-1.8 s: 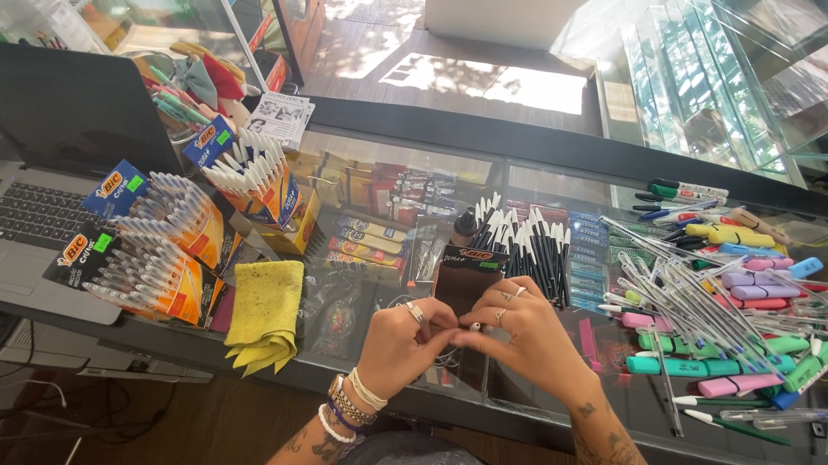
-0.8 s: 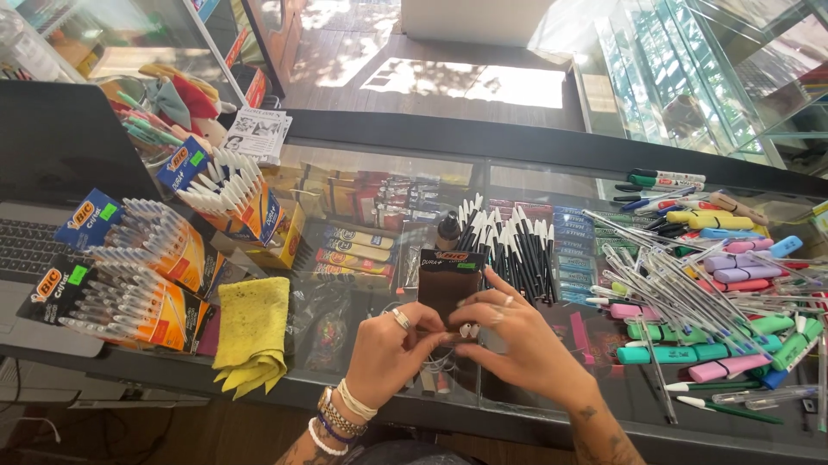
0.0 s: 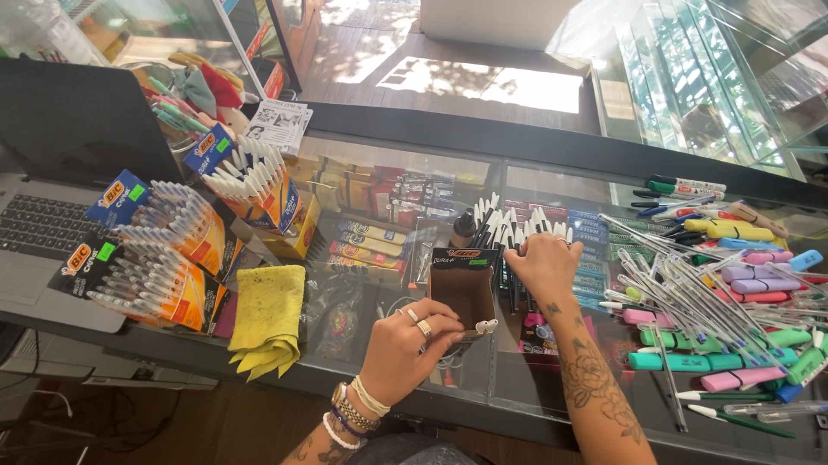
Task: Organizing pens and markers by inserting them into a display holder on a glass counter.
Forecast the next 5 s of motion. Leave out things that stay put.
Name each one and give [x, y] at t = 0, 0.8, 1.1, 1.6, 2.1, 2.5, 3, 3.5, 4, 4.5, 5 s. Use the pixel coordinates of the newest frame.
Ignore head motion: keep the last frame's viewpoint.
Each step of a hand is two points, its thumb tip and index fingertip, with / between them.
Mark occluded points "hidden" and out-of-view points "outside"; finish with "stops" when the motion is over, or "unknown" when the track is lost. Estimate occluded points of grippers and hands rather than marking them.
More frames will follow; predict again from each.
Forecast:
black pen with white cap: [533, 258] [510, 308] [500, 307] [475, 315] [478, 315] [481, 315] [480, 315] [481, 321] stops
black pen with white cap: hidden hidden hidden hidden hidden hidden hidden hidden [566, 266] [569, 262] [607, 281]
left hand: [459, 329]/[459, 328] [454, 324]/[449, 323] [456, 325]/[447, 326] [455, 323]/[448, 323] [458, 319]/[455, 321] [459, 319]/[455, 322] [460, 320]/[455, 323] [460, 320]/[455, 325] [466, 331]/[455, 330] [461, 325]/[469, 319] [469, 338]/[475, 316]
right hand: [511, 249]/[527, 271] [490, 310]/[482, 298] [498, 310]/[480, 306] [475, 323]/[470, 287] [478, 320]/[461, 310] [483, 318]/[466, 318] [475, 321]/[474, 313] [468, 327]/[475, 323] [552, 260]/[565, 259] [570, 257]/[573, 267] [646, 270]/[629, 260]

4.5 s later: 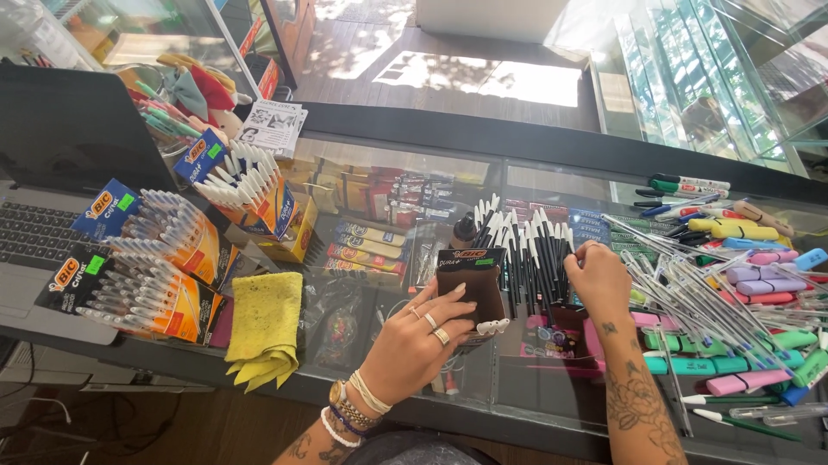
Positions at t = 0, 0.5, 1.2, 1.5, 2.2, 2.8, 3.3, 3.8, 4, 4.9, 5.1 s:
black pen with white cap: [572, 262] [614, 286] [484, 327] [472, 326] [475, 321] [471, 321] [477, 324] [478, 327] stops
right hand: [572, 257]/[576, 267] [655, 275]/[637, 265] [463, 332]/[463, 316] [474, 345]/[465, 316] [477, 323]/[475, 316] [477, 323]/[471, 319] [472, 341]/[469, 324] [480, 335]/[469, 313] [479, 332]/[473, 318] [474, 333]/[476, 327] [474, 339]/[473, 329]

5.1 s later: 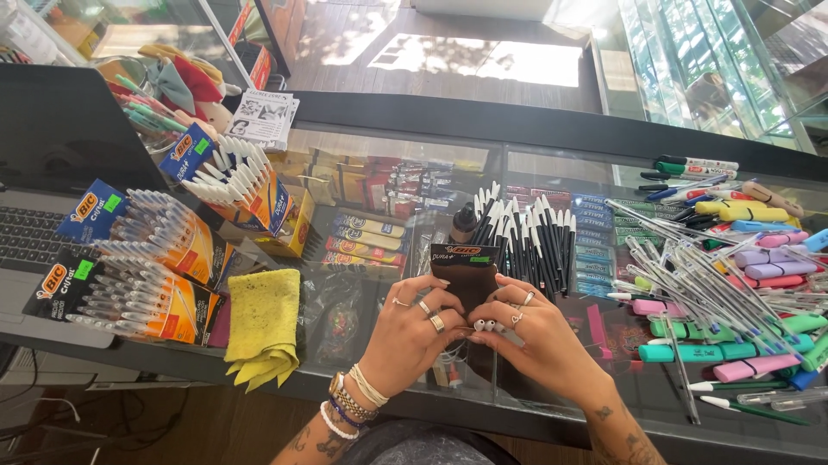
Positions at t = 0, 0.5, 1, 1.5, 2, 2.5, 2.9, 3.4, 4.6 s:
black pen with white cap: hidden hidden [568, 253] [564, 250] [580, 256] [496, 308] [466, 310] [471, 310] [467, 322]
left hand: [465, 325]/[459, 325] [462, 325]/[453, 325] [465, 323]/[452, 322] [465, 323]/[455, 323] [467, 326]/[455, 323] [467, 323]/[457, 305] [469, 321]/[462, 308] stops
right hand: [474, 333]/[473, 324] [475, 333]/[469, 311] [552, 238]/[553, 242] [538, 257]/[550, 265] [575, 255]/[577, 250] [476, 308]/[509, 278] [472, 332]/[455, 298] [474, 311]/[470, 312] [462, 326]/[464, 319]

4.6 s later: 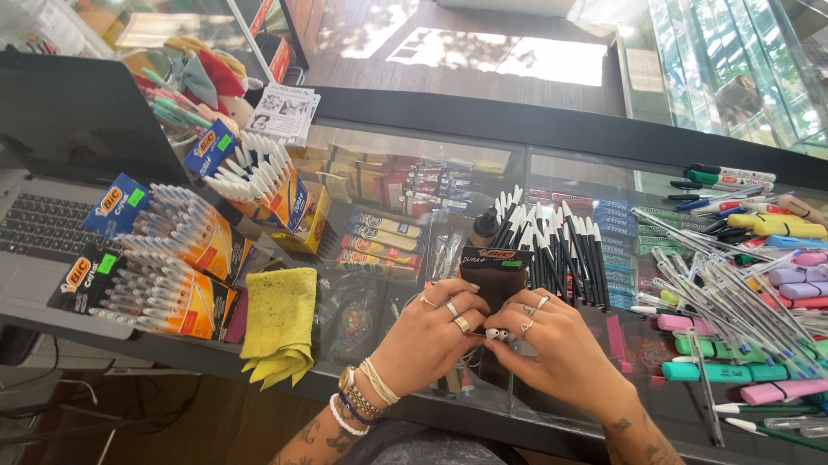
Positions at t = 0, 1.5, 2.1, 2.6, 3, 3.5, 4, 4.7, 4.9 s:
left hand: [483, 336]/[483, 322] [503, 338]/[488, 324] [504, 338]/[491, 329] [501, 340]/[487, 324] [489, 340]/[479, 328] stops
right hand: [486, 337]/[488, 331] [499, 336]/[507, 327] [500, 337]/[506, 326] [494, 349]/[489, 312] [503, 340]/[498, 304] [503, 337]/[498, 307] [502, 350]/[497, 311] [506, 341]/[514, 325] [504, 339]/[515, 330]

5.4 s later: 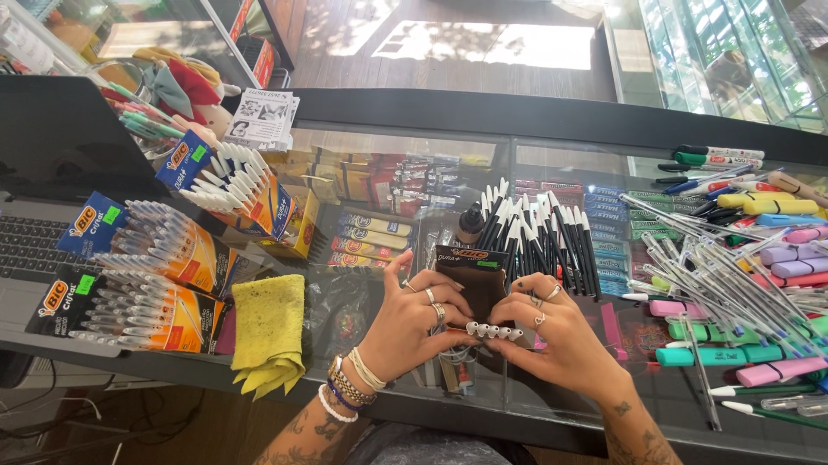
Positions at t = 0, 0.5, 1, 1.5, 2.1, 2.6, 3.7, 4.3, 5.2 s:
black pen with white cap: hidden hidden hidden hidden hidden [549, 240] [465, 331] [466, 337] [461, 340]
left hand: [479, 340]/[467, 330] [479, 333]/[470, 325] [478, 329]/[468, 322] [473, 326]/[466, 321] [481, 344]/[425, 259] [481, 345]/[466, 313] [465, 334]/[452, 321] [465, 337]/[451, 322] [459, 339]/[448, 327]
right hand: [489, 342]/[496, 325] [476, 341]/[484, 320] [466, 338]/[474, 316] [468, 331]/[478, 327] [552, 249]/[550, 243] [515, 235]/[532, 255] [463, 335]/[453, 339] [468, 342]/[457, 340] [455, 350]/[465, 338]

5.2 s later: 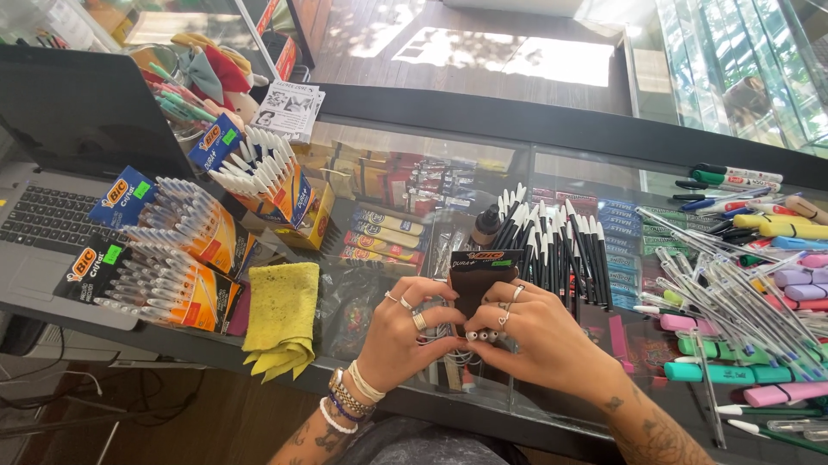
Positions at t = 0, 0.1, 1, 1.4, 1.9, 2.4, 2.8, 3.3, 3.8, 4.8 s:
black BIC cardboard display box: [481, 287] [483, 288] [490, 288] [491, 294] [498, 290] [498, 293] [496, 290] [496, 290] [490, 288] [496, 298]
black pen with white cap: [471, 336] [471, 336] [473, 332] [474, 332] [486, 333] [488, 336] hidden hidden hidden hidden
black pen with white cap: hidden hidden hidden hidden [593, 253] [605, 240] [595, 342] [514, 319] [485, 329] [481, 338]
left hand: [469, 335]/[459, 321] [466, 334]/[459, 327] [461, 330]/[461, 328] [463, 327]/[461, 328] [481, 336]/[473, 336] [479, 343]/[467, 316] [486, 368]/[496, 324] [479, 340]/[467, 320] [489, 352]/[482, 293] [486, 346]/[481, 288]
right hand: [464, 345]/[474, 334] [463, 345]/[477, 330] [472, 336]/[473, 333] [494, 367]/[496, 310] [578, 248]/[588, 247] [590, 238]/[586, 241] [572, 354]/[524, 367] [557, 310]/[535, 291] [490, 332]/[474, 323] [549, 300]/[521, 278]

